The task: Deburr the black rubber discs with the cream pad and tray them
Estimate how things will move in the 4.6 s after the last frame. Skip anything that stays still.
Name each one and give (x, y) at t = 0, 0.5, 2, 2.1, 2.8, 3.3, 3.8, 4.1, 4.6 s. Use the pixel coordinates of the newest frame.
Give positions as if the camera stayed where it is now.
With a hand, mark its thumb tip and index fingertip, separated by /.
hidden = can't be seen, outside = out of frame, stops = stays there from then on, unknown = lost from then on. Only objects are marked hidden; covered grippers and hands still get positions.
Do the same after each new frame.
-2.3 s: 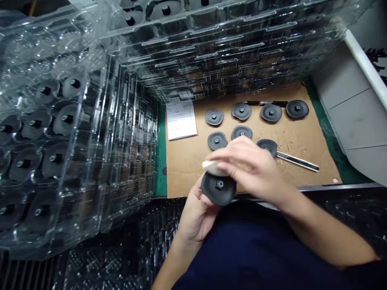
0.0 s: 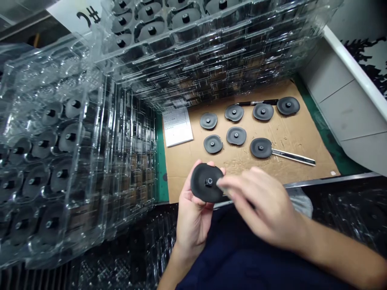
cream wedge-shaped pad: (225, 188) (223, 177) (207, 210) (221, 187) (203, 192) (212, 178) (200, 177) stops
black rubber disc: (208, 183) (202, 178) (218, 218) (221, 209) (214, 196) (187, 195) (182, 201) (202, 196) (216, 198)
left hand: (211, 189)/(199, 166) (201, 186)/(194, 166) (219, 205)/(216, 187) (223, 210)/(216, 185) (207, 206)/(211, 181) (176, 214)/(178, 179) (159, 208)/(182, 180) (216, 211)/(169, 181) (231, 211)/(185, 166)
right hand: (234, 194)/(220, 184) (232, 183)/(220, 178) (220, 199)/(203, 204) (226, 192)/(208, 197) (221, 192)/(204, 188) (216, 171)/(209, 167) (215, 175)/(207, 173) (232, 180)/(224, 178) (233, 199)/(225, 187)

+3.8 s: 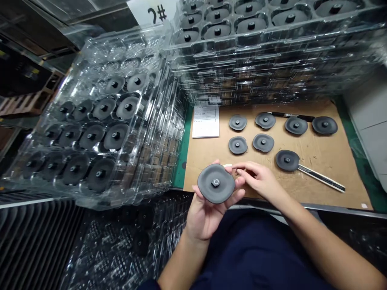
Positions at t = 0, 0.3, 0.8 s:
black rubber disc: (216, 183) (235, 183) (248, 189)
left hand: (196, 182)/(217, 165) (243, 202)/(210, 160) (258, 205)/(224, 152)
right hand: (239, 172)/(230, 169) (257, 180)/(249, 177) (265, 194)/(257, 181)

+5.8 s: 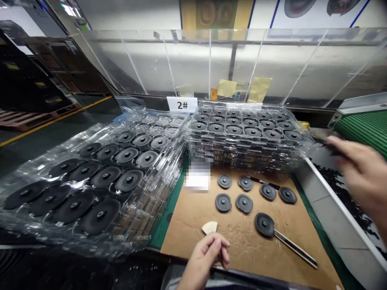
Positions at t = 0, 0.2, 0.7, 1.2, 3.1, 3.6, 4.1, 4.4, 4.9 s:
cream wedge-shaped pad: (210, 228) (210, 228) (210, 228) (210, 228) (210, 237) (228, 216) (239, 221) (209, 239) (215, 230)
black rubber disc: hidden (265, 213) (225, 270) (208, 250) hidden (229, 245) (224, 236) (214, 245) (216, 242)
left hand: (221, 239)/(228, 247) (229, 228)/(242, 223) (212, 235)/(243, 255) (194, 246)/(212, 237) unknown

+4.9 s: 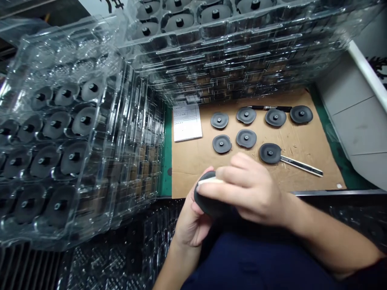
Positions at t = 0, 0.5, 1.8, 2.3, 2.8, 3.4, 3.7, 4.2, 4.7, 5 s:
cream wedge-shaped pad: (209, 182) (244, 196) (247, 179) (192, 183) (235, 180) (222, 192) (219, 183) (232, 177) (203, 213) (203, 213)
black rubber disc: (210, 197) (211, 189) (210, 186) (211, 201) (216, 207) (218, 206) (217, 206) (204, 200) (201, 191) (205, 199)
left hand: (200, 201)/(212, 172) (195, 201)/(209, 170) (199, 194)/(205, 170) (214, 193)/(210, 173) (207, 223)/(213, 179) (212, 215)/(218, 188) (203, 212)/(219, 187) (187, 216)/(204, 179) (208, 200)/(201, 172) (203, 218)/(204, 177)
right hand: (225, 190)/(206, 190) (245, 192)/(236, 190) (247, 181)/(241, 173) (220, 192)/(203, 187) (241, 183)/(228, 180) (227, 193)/(210, 194) (222, 186)/(207, 186) (234, 174)/(226, 170) (208, 217)/(193, 213) (220, 221)/(202, 215)

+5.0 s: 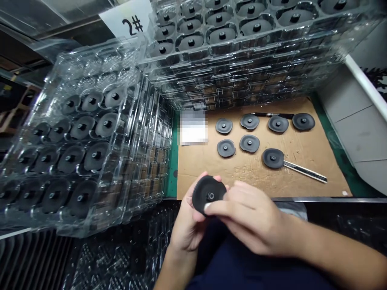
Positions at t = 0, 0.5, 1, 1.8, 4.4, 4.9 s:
cream wedge-shaped pad: (207, 207) (234, 172) (232, 181) stops
black rubber disc: (209, 196) (215, 214) (219, 232) (238, 206) hidden hidden
black rubber disc: hidden hidden hidden hidden (345, 48) (262, 137)
left hand: (207, 211)/(208, 175) (197, 229)/(217, 187) (191, 235)/(228, 206) (247, 227)/(224, 180) (371, 37)/(324, 28) unknown
right hand: (223, 215)/(206, 209) (235, 170)/(225, 165) (245, 190)/(232, 189) (256, 217)/(244, 202) unknown

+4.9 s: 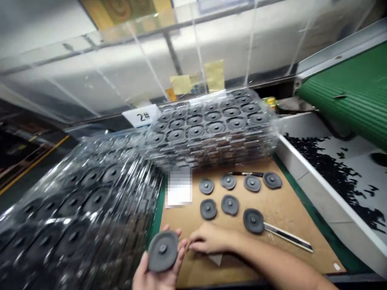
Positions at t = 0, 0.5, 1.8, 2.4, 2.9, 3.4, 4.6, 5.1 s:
cream wedge-shaped pad: (216, 258) hidden (185, 250) (182, 267) (181, 252) (190, 273) (206, 281) (198, 259)
black rubber disc: (224, 216) (188, 279) (181, 262) (181, 264) (181, 262) (183, 263) (209, 267) (205, 265)
right hand: (191, 247)/(187, 249) outside/(179, 246) (190, 255)/(189, 252) (190, 263)/(186, 264) (184, 256)/(181, 259) (193, 269)/(188, 270) (220, 285)/(206, 277) (204, 269)/(194, 273)

